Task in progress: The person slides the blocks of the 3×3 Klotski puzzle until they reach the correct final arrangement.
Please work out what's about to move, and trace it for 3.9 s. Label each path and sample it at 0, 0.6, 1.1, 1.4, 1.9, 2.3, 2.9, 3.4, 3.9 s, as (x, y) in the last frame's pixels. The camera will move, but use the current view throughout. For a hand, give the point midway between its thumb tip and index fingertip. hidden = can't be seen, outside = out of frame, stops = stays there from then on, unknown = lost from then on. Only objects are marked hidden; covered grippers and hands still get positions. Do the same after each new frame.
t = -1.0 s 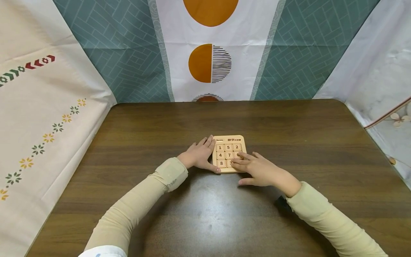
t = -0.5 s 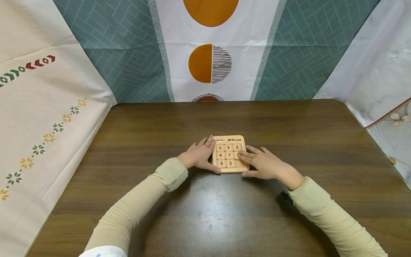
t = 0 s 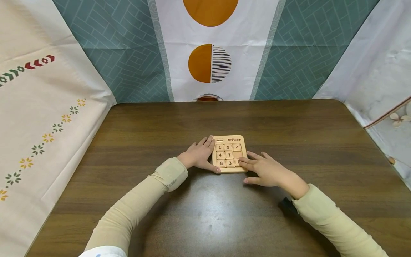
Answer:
wooden number 3 tile: (231, 163) (231, 163) (231, 163) (231, 163) (231, 163) (231, 163) (229, 157) stops
wooden number 7 tile: (229, 155) (230, 155) (238, 156) stops
right hand: (239, 173) (230, 165) (238, 165) (236, 166) (231, 171) (230, 165) (229, 167) (237, 170) unknown

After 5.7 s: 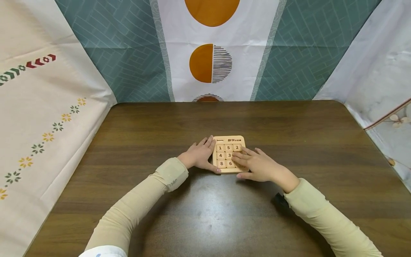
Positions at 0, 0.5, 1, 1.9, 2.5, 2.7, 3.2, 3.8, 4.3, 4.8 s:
wooden number 2 tile: (237, 148) (237, 148) (237, 148) (237, 148) (237, 148) (236, 147) (231, 148) stops
wooden number 3 tile: (229, 156) (234, 155) (238, 155) (238, 155) (238, 155) (238, 155) (238, 155) (238, 155) (238, 155) (237, 148)

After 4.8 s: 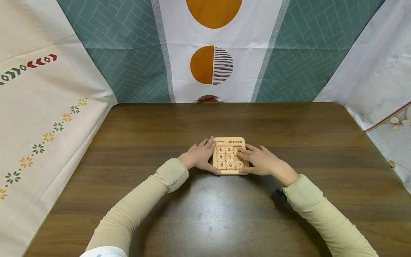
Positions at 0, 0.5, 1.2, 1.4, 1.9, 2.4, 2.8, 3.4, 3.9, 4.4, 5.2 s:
wooden number 7 tile: (240, 165) (240, 165) (240, 165) (239, 161) (238, 157) (238, 156) (238, 156) (238, 156) (238, 156) (238, 156) (234, 157)
right hand: (236, 162) (237, 162) (241, 174) (240, 171) (237, 168) (233, 177) (239, 177) unknown

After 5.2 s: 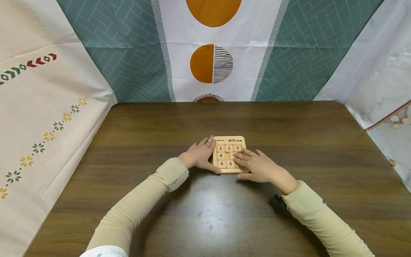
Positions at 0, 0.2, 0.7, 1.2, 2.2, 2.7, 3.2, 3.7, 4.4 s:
wooden number 8 tile: (222, 163) (222, 163) (222, 163) (222, 163) (222, 163) (222, 163) (222, 163) (224, 164) (230, 164)
right hand: (233, 168) (230, 168) (236, 173) (239, 171) (232, 177) (240, 176) (231, 175) (225, 176) (229, 173)

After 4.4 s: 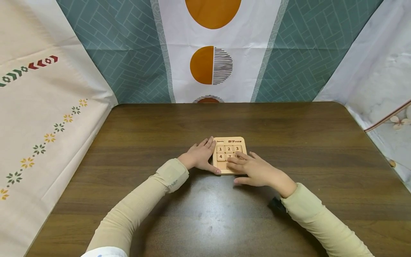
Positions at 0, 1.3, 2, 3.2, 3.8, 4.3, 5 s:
wooden number 5 tile: hidden hidden hidden hidden (238, 165) (234, 165) (230, 166)
wooden number 7 tile: (230, 156) (230, 156) (225, 157) (221, 158) stops
right hand: (229, 173) (225, 172) (224, 168) (228, 168) (234, 171) (233, 175) (235, 168)

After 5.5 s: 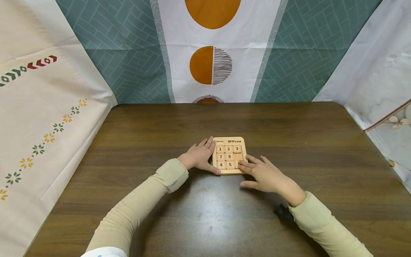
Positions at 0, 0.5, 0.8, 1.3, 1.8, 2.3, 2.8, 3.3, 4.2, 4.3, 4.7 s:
wooden number 4 tile: (221, 165) (221, 165) (221, 165) (221, 165) (221, 165) (221, 165) (221, 165) (220, 164) (221, 156) stops
wooden number 7 tile: (221, 157) (221, 157) (221, 157) (221, 157) (221, 157) (222, 157) (229, 157) stops
wooden number 8 tile: (229, 156) (229, 156) (229, 157) (236, 157) hidden hidden hidden hidden (238, 157) (238, 157) hidden
right hand: (237, 176) (230, 169) (227, 168) (235, 168) unknown

